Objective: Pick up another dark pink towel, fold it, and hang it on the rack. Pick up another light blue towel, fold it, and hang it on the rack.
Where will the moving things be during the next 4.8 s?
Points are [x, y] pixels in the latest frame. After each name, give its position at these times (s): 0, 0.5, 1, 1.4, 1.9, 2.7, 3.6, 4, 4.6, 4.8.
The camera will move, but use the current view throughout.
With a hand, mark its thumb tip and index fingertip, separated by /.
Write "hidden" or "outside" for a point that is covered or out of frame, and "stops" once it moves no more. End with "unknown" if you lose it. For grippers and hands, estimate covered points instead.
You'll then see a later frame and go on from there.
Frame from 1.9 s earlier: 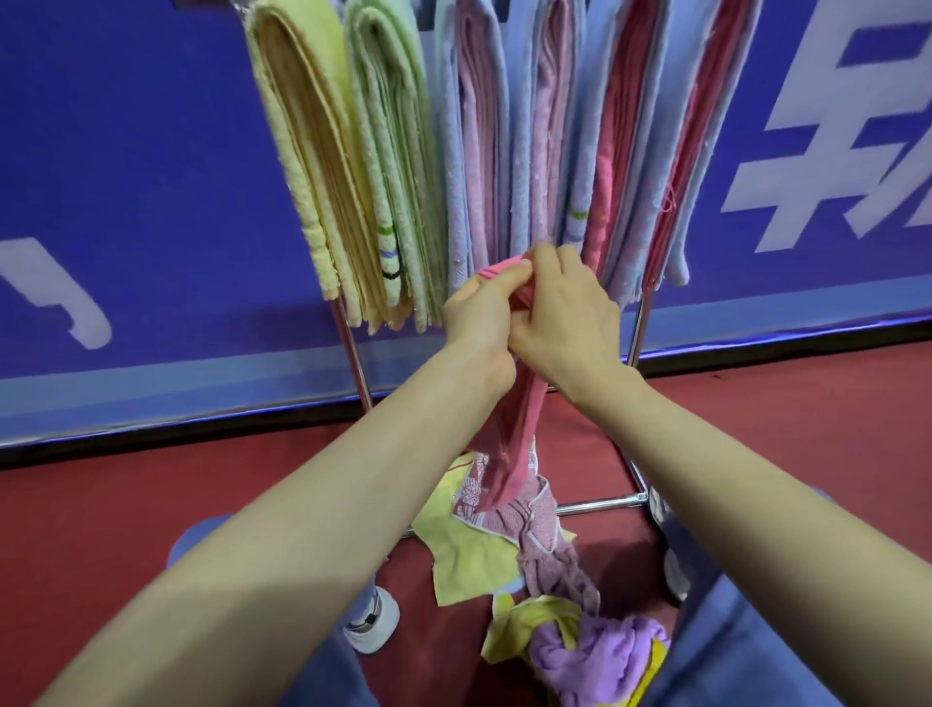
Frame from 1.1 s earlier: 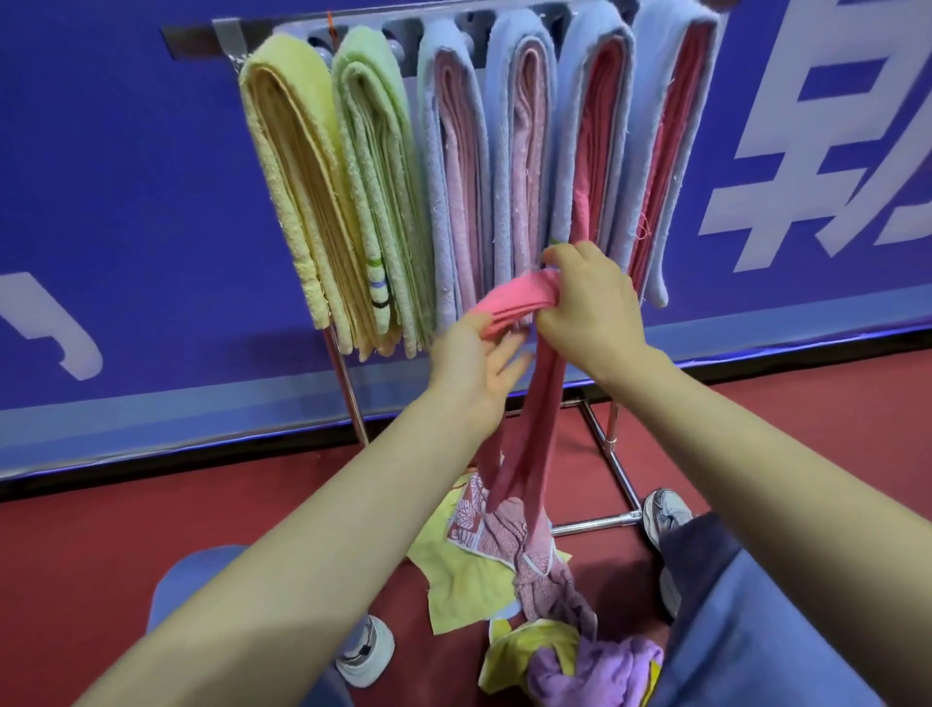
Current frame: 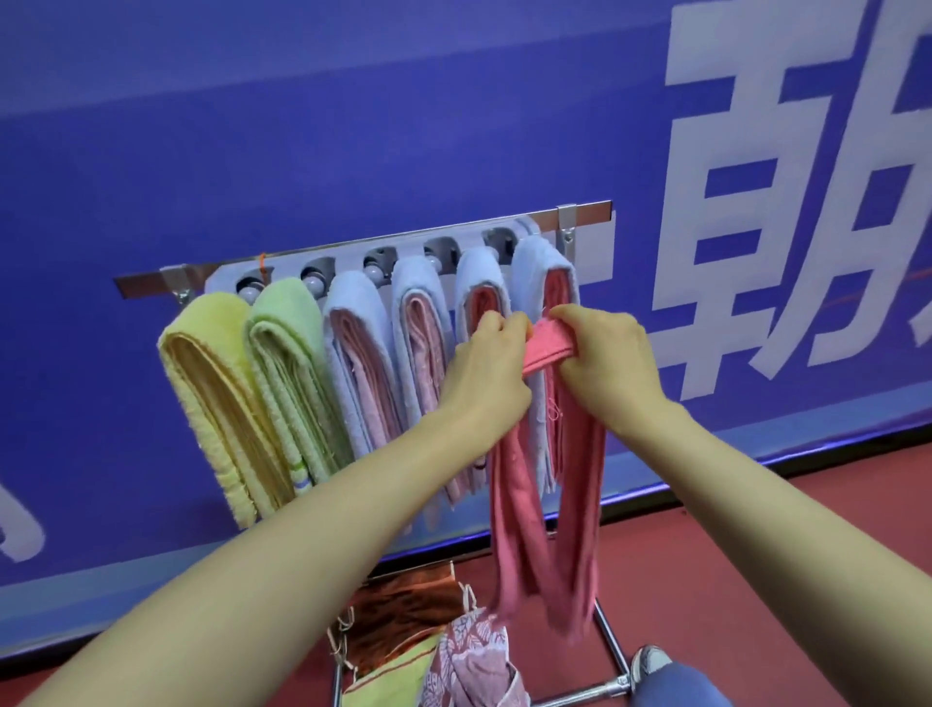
dark pink towel: [539, 437] [614, 278] [608, 279] [603, 293] [569, 319] [544, 325] [457, 538] stops
left hand: [502, 373]/[527, 337] [522, 250]/[525, 225] [527, 246]/[524, 215] [530, 267]/[528, 232] [511, 358]/[501, 336] [519, 411]/[516, 397] [536, 570]/[548, 574] outside outside outside
right hand: [572, 343]/[556, 327] [577, 234]/[570, 230] [539, 253]/[560, 247] [564, 278]/[554, 277] [598, 362]/[593, 360] [528, 407]/[550, 362] [541, 547]/[558, 512] outside outside outside

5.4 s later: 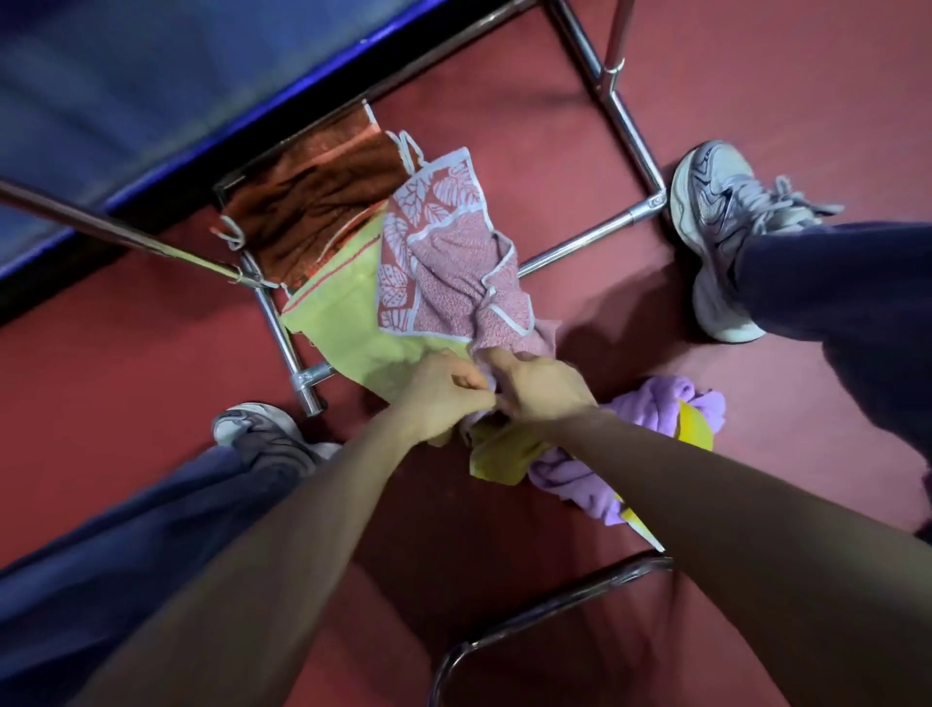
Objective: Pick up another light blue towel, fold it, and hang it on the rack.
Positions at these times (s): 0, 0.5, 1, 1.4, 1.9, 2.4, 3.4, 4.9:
light blue towel: [485, 382] [389, 421] hidden hidden hidden hidden outside hidden
left hand: [488, 404]/[484, 409] [97, 487]/[256, 383] unknown
right hand: [489, 393]/[485, 356] [473, 360]/[500, 365] unknown

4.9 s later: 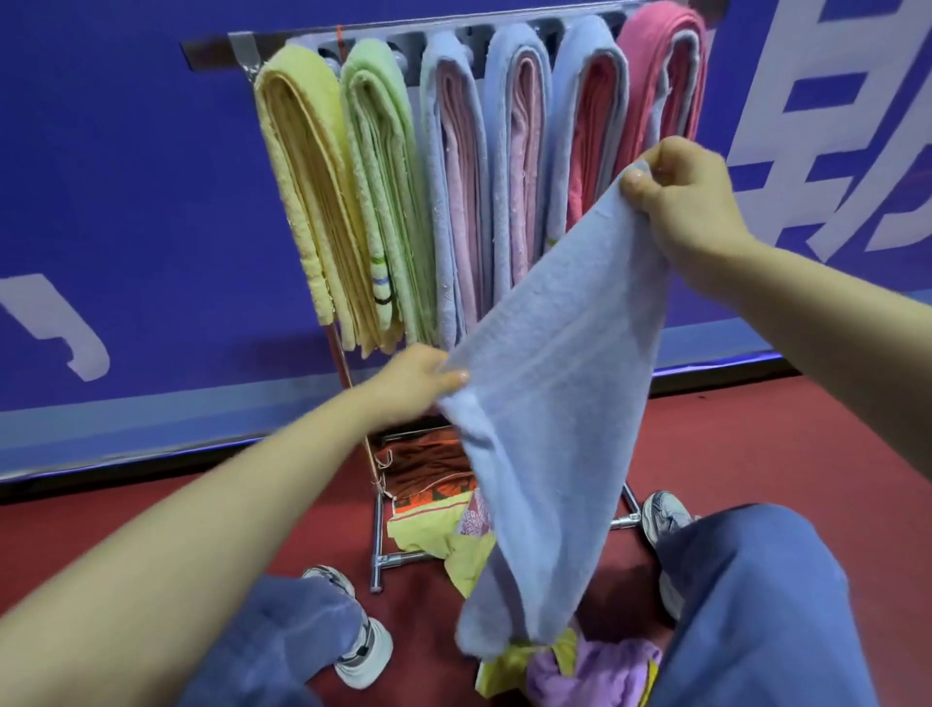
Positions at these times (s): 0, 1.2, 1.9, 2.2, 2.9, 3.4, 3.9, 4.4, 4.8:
light blue towel: [561, 408] [511, 461] [482, 472] [496, 472] [501, 460] [505, 465] [516, 460] [523, 451] [524, 450]
left hand: [468, 382]/[442, 397] [389, 415]/[400, 415] [459, 426]/[463, 398] [489, 429]/[489, 410] [490, 424]/[500, 405] [496, 427]/[501, 409] [489, 474]/[480, 468] [481, 460]/[527, 425] [485, 466]/[512, 449]
right hand: [630, 169]/[632, 180] [570, 338]/[573, 348] [482, 438]/[491, 441] [502, 420]/[502, 425] [509, 412]/[505, 408] [514, 415]/[514, 418] [532, 397]/[532, 397] [545, 391]/[546, 391] [542, 392]/[542, 392]

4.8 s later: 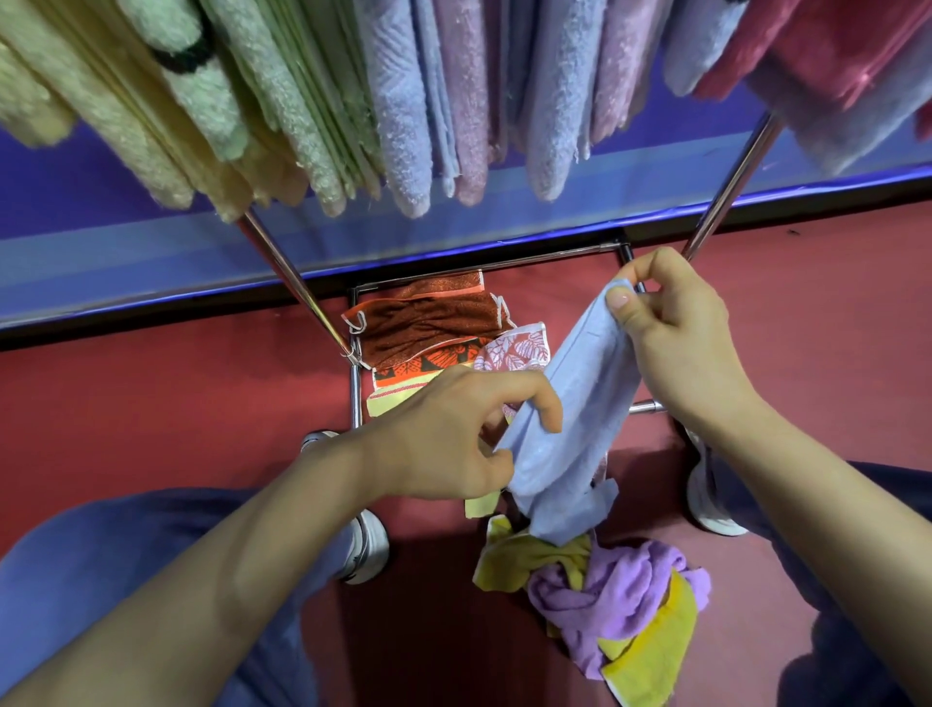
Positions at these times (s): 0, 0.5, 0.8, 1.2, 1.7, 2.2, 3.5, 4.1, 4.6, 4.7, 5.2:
light blue towel: [572, 420] [581, 412] [587, 406] [582, 410] [577, 412] [549, 412] [535, 464] [541, 438] [545, 425] stops
left hand: [496, 448]/[550, 425] [513, 442]/[539, 438] [551, 434]/[531, 433] [513, 404]/[490, 407] [504, 423]/[572, 379] [504, 421]/[537, 341] [507, 410]/[532, 387] [491, 373]/[492, 365] [493, 372]/[496, 341] [499, 371]/[496, 341] [497, 365]/[481, 353]
right hand: [614, 290]/[617, 295] [632, 279]/[635, 285] [644, 270]/[643, 275] [651, 269]/[648, 275] [635, 278]/[636, 284] [587, 311]/[593, 309] [500, 432]/[523, 415] [557, 357]/[578, 353] [566, 340]/[582, 332] [569, 337]/[585, 327] [570, 334]/[593, 326]

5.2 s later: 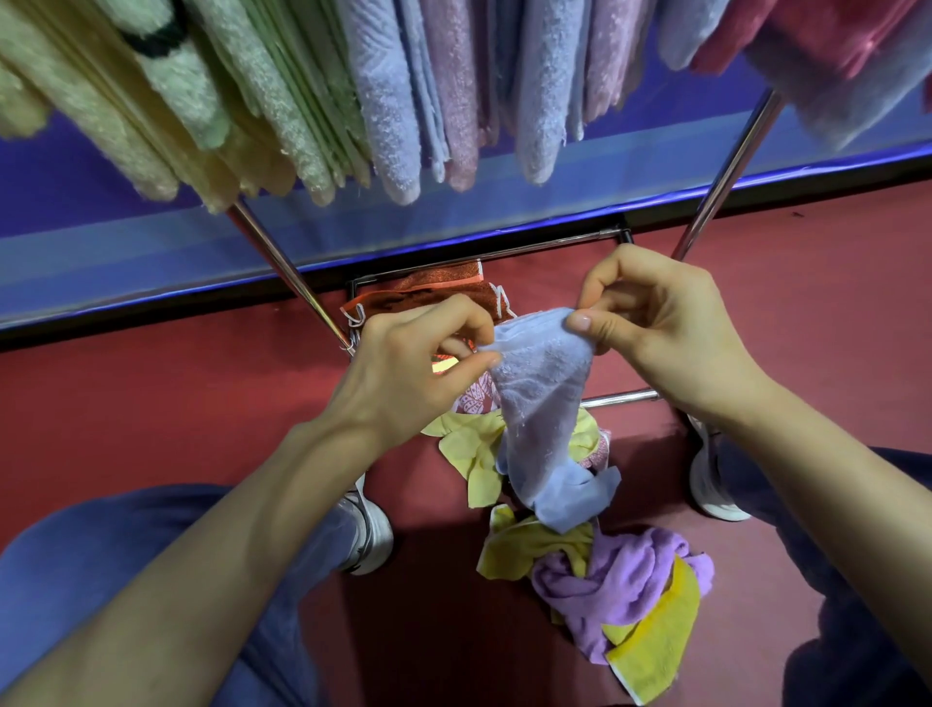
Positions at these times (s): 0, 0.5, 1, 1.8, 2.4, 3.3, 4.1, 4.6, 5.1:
light blue towel: [543, 413] [547, 414] [546, 418] [545, 419] [545, 416] outside hidden outside [578, 471]
left hand: [493, 354]/[477, 342] [499, 362]/[479, 357] [491, 367]/[476, 363] [490, 348]/[474, 362] [483, 353]/[483, 334] unknown

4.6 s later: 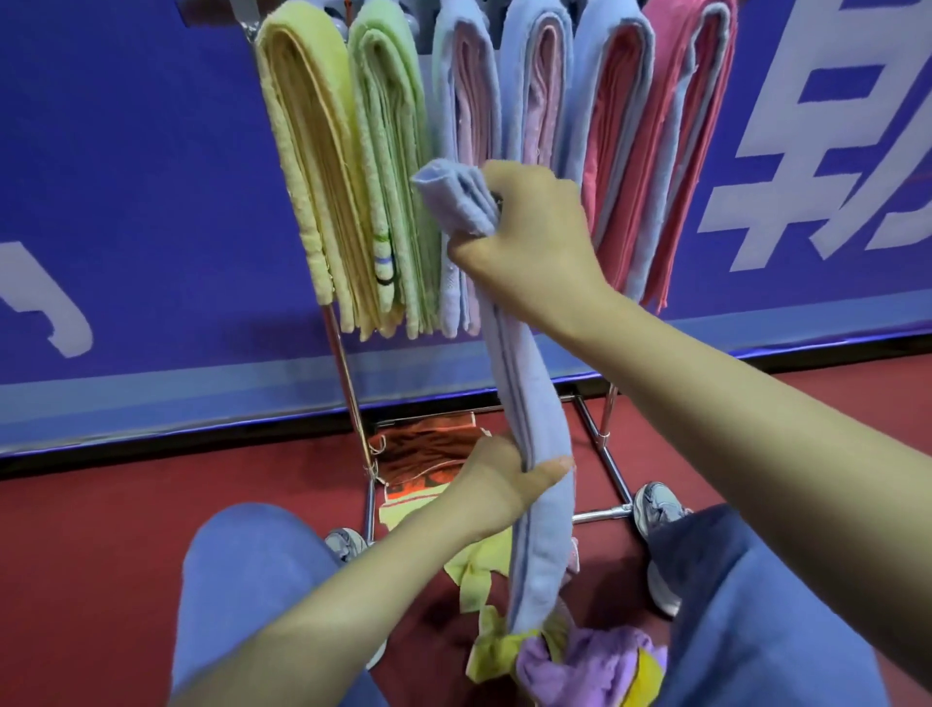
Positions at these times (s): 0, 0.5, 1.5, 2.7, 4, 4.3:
light blue towel: [527, 401] [525, 447] [496, 390] [490, 391] [496, 388] [525, 432]
left hand: [571, 457]/[547, 457] [501, 405]/[518, 405] [502, 400]/[511, 395] [494, 397]/[505, 385] [499, 419]/[524, 398] [508, 419]/[532, 428]
right hand: [471, 234]/[504, 226] [505, 357]/[518, 373] [515, 405]/[520, 397] [516, 412]/[514, 380] [512, 394]/[515, 397] [526, 392]/[511, 391]

